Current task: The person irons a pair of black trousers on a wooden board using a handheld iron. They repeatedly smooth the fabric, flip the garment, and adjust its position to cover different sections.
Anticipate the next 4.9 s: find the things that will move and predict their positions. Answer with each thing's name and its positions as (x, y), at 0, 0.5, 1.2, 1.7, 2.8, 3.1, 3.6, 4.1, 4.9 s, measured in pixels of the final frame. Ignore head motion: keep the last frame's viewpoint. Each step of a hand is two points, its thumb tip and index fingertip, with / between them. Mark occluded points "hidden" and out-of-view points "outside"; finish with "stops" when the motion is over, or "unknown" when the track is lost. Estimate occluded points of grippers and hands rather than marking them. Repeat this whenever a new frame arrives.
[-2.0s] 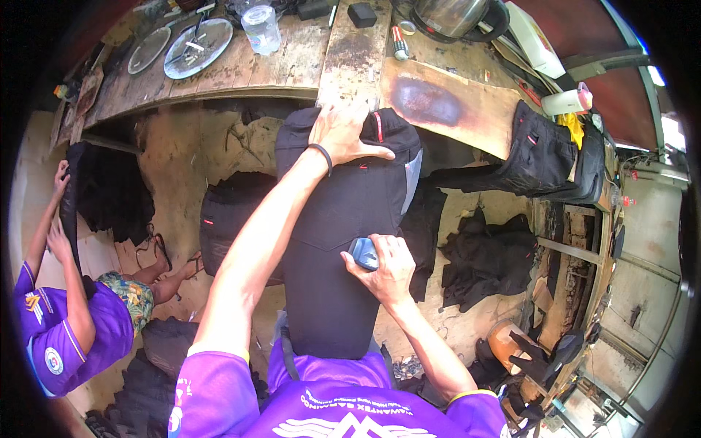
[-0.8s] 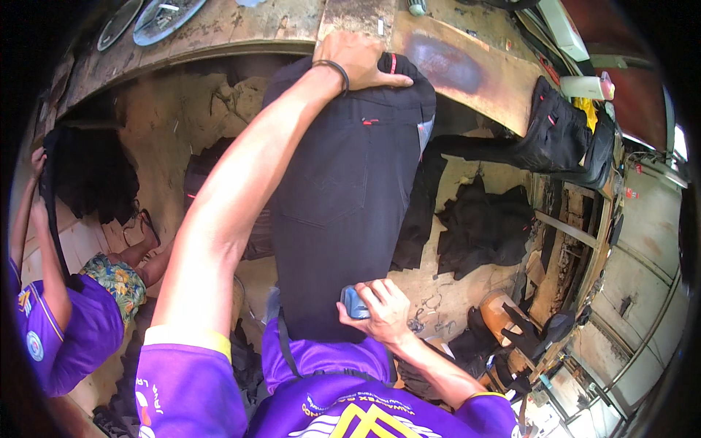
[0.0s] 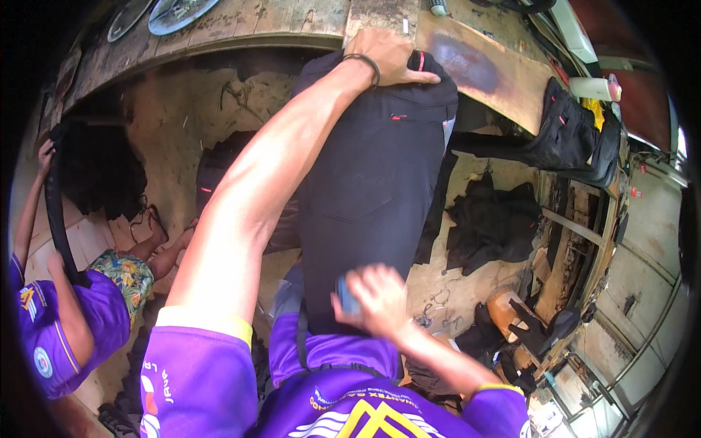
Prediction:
small blue handheld iron block: (347, 296) (340, 255) (330, 263) (327, 287) (347, 334) (373, 320) (441, 177) (361, 171) (338, 229)
black trousers with red tags: (367, 186) (369, 187) (366, 194) (367, 198) (314, 285) (340, 273) (355, 196) (349, 195) (356, 186)
left hand: (437, 86)/(394, 59) (438, 85)/(399, 58) (396, 165)/(414, 104) (399, 161)/(414, 101) (245, 230)/(233, 219) (335, 301)/(336, 263) (402, 153)/(417, 90) (411, 164)/(439, 104) (416, 163)/(438, 103)
right hand: (337, 290)/(347, 272) (335, 259)/(347, 244) (320, 261)/(333, 245) (312, 283)/(319, 259) (330, 343)/(348, 306) (370, 311)/(389, 281) (454, 148)/(450, 154) (344, 188)/(370, 179) (326, 242)/(345, 229)

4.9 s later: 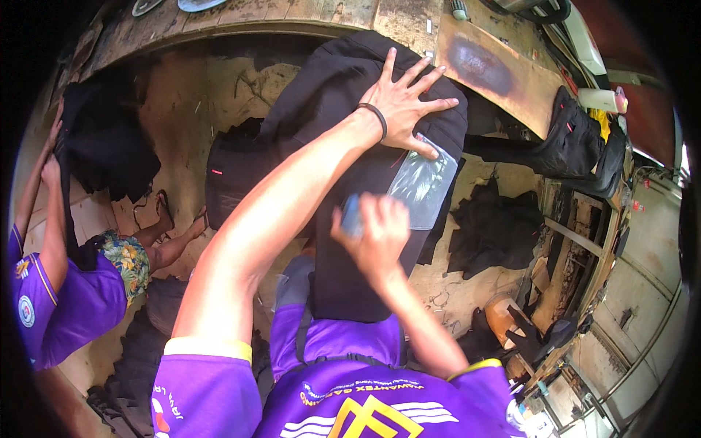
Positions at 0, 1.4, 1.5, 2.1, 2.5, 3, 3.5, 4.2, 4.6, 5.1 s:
small blue handheld iron block: (353, 216) (352, 245) (357, 227) (356, 295) (406, 220) (340, 305) (377, 323) (301, 285) (402, 250) (452, 145)
black trousers with red tags: (372, 175) (368, 202) (367, 198) (371, 207) (370, 208) (375, 206) (376, 212) (351, 237) (361, 245) (380, 203)
left hand: (432, 157)/(455, 102) (429, 168)/(398, 127) (430, 170)/(399, 130) (431, 166)/(398, 130) (432, 162)/(397, 126) (442, 171)/(407, 135) (445, 135)/(414, 95) (282, 186)/(295, 184) (336, 212)/(302, 185) (368, 105)/(353, 76)
right hand: (340, 228)/(360, 215) (342, 249)/(360, 234) (347, 237)/(367, 228) (345, 290)/(358, 275) (373, 255)/(394, 246) (326, 294)/(340, 276) (371, 316)/(385, 300) (290, 296)/(316, 239) (410, 229)/(420, 222) (480, 122)/(469, 128)

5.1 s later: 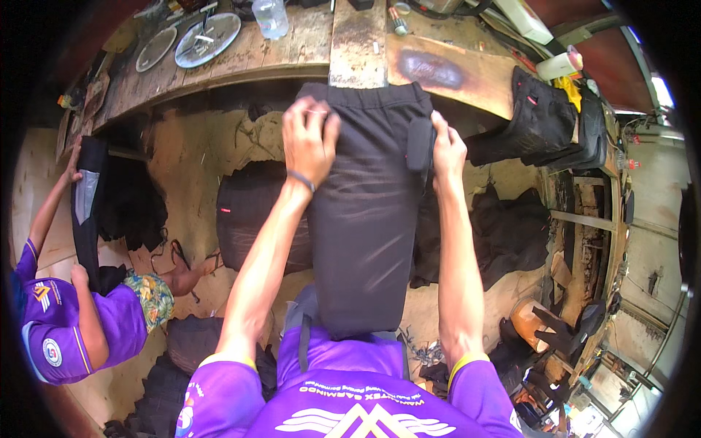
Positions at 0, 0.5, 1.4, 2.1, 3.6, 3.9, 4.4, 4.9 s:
small blue handheld iron block: (419, 145) (348, 259) (345, 260) (346, 186) (349, 248) (343, 332) (382, 358) (400, 237)
black trousers with red tags: (365, 208) (386, 210) (376, 205) (353, 212) (361, 193) (359, 205) (376, 272) (370, 226)
left hand: (338, 125)/(321, 104) (344, 164)/(331, 151) (372, 155)/(337, 87) (375, 143)/(343, 86) (376, 138)/(341, 88) (380, 138)/(345, 84) (299, 201)/(304, 190) (320, 167)/(301, 155)
right hand: (435, 115)/(433, 126) (334, 261)/(353, 244) (341, 270)/(343, 239) (342, 239)/(342, 208) (341, 276)/(349, 248) (334, 328)/(349, 303) (378, 352)/(389, 337) (393, 202)/(404, 196)

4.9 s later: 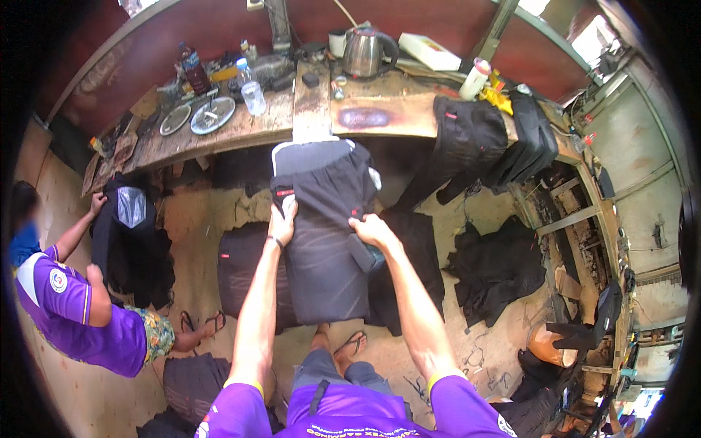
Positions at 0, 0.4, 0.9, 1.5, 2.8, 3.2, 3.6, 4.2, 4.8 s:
small blue handheld iron block: (366, 253) (377, 341) (433, 381) (414, 341) hidden (389, 230) (388, 265) (336, 275) (331, 278)
black trousers with red tags: (325, 224) (333, 320) (446, 327) (371, 213) stops
black trousers with red tags: (243, 268) (243, 268) (243, 268) (243, 268) (323, 260) (314, 219) (319, 234) (322, 242) (323, 239)
left hand: (293, 202)/(281, 199) (306, 339)/(302, 321) (389, 329)/(389, 315) (263, 254)/(259, 249) (337, 225)/(333, 202) (361, 203)/(351, 168) (351, 205)/(338, 191) (328, 202)/(318, 187) (340, 187)/(329, 164)
right hand: (351, 219)/(364, 220) (362, 303)/(371, 318) (459, 346)/(449, 364) (411, 312)/(416, 324) (363, 244)/(388, 238) (367, 210)/(376, 222) (351, 239)/(371, 247) (320, 277)/(336, 251) (320, 288)/(333, 260)

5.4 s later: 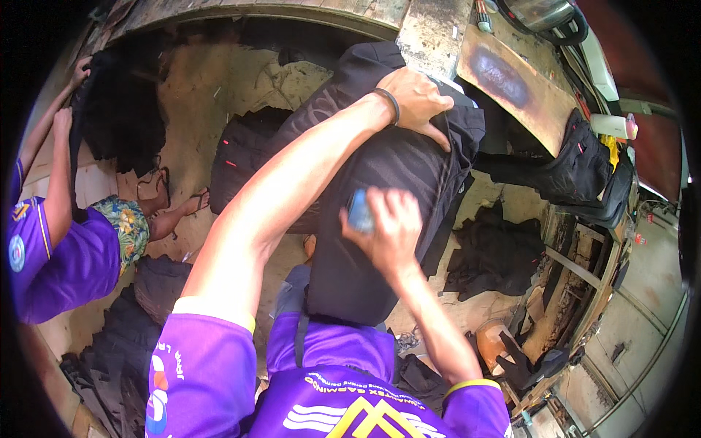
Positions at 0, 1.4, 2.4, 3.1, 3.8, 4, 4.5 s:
small blue handheld iron block: (360, 212) (376, 178) (331, 272) (449, 97) (391, 213) stops
black trousers with red tags: (378, 181) (372, 197) (339, 279) (384, 191) (377, 179) stops
left hand: (444, 149)/(429, 106) (451, 141)/(428, 99) (287, 307)/(279, 296) (416, 138)/(348, 79) (436, 113)/(408, 56) (441, 116)/(417, 66) (439, 101)/(415, 56)
right hand: (352, 226)/(368, 207) (358, 215)/(380, 201) (320, 262)/(329, 241) (421, 110)/(470, 93) (370, 220)/(404, 201) (370, 208)/(405, 193) (380, 207)/(404, 197)

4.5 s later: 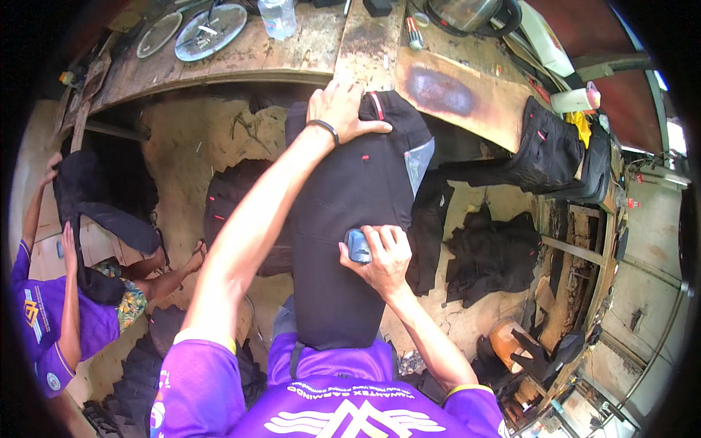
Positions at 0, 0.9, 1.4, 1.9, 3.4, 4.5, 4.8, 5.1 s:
small blue handheld iron block: (358, 245) (378, 210) (358, 256) (335, 310) (355, 359) (403, 240) (414, 216) (342, 221)
black trousers with red tags: (348, 214) (349, 221) (350, 219) (354, 221) (353, 232) (343, 247) (343, 217) (338, 210)
left hand: (386, 132)/(357, 93) (398, 121)/(367, 93) (401, 121)/(368, 93) (410, 120)/(391, 84) (369, 84)/(349, 71) (364, 240)/(370, 185) (387, 195)/(406, 134) (395, 196)/(420, 133)
right hand: (347, 243)/(365, 231) (365, 235)/(380, 223) (349, 262)/(364, 250) (330, 300)/(342, 287) (350, 355)/(360, 337) (420, 214)/(413, 215) (386, 213)/(404, 208) (321, 222)/(345, 214)

